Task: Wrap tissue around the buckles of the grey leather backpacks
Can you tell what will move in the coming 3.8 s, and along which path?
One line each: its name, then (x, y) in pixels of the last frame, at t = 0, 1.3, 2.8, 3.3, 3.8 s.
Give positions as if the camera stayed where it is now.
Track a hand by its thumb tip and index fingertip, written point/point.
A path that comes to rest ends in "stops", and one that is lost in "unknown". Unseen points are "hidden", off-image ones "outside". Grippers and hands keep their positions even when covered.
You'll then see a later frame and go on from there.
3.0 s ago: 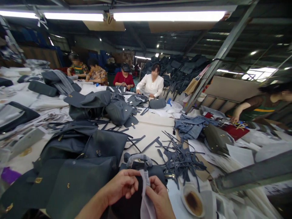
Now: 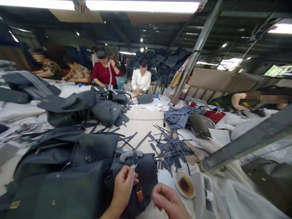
white tissue strip: (131, 181) (126, 193) (133, 201) hidden hidden
left hand: (136, 168)/(134, 175) (130, 180)/(126, 180) (136, 215)/(136, 205) unknown

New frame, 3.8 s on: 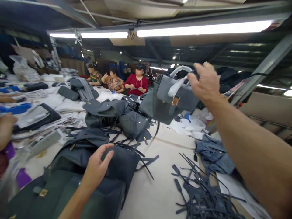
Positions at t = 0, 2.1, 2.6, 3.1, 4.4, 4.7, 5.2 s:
grey leather backpack with gold clasp: (73, 198) (162, 181) (158, 196) (157, 201) outside outside outside
grey leather strap tag with gold ring: hidden hidden outside hidden (160, 192) (164, 202) outside
left hand: (112, 150)/(112, 145) (168, 180)/(175, 184) outside outside unknown

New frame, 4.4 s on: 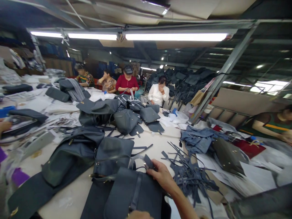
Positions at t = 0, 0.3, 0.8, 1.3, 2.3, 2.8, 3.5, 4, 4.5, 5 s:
grey leather backpack with gold clasp: (136, 196) (140, 198) (142, 195) (147, 201) stops
grey leather strap tag with gold ring: (149, 163) (152, 168) (151, 185) (157, 186) (151, 191) (151, 191) (151, 190) (151, 189) (154, 197) (148, 199)
right hand: (150, 171)/(148, 168) (153, 173)/(151, 172) (147, 170)/(144, 178) (150, 190)/(151, 196) (155, 199)/(152, 183) (157, 197)/(155, 184) (155, 204)/(157, 193) (154, 200)/(157, 185) (154, 210)/(158, 194) outside

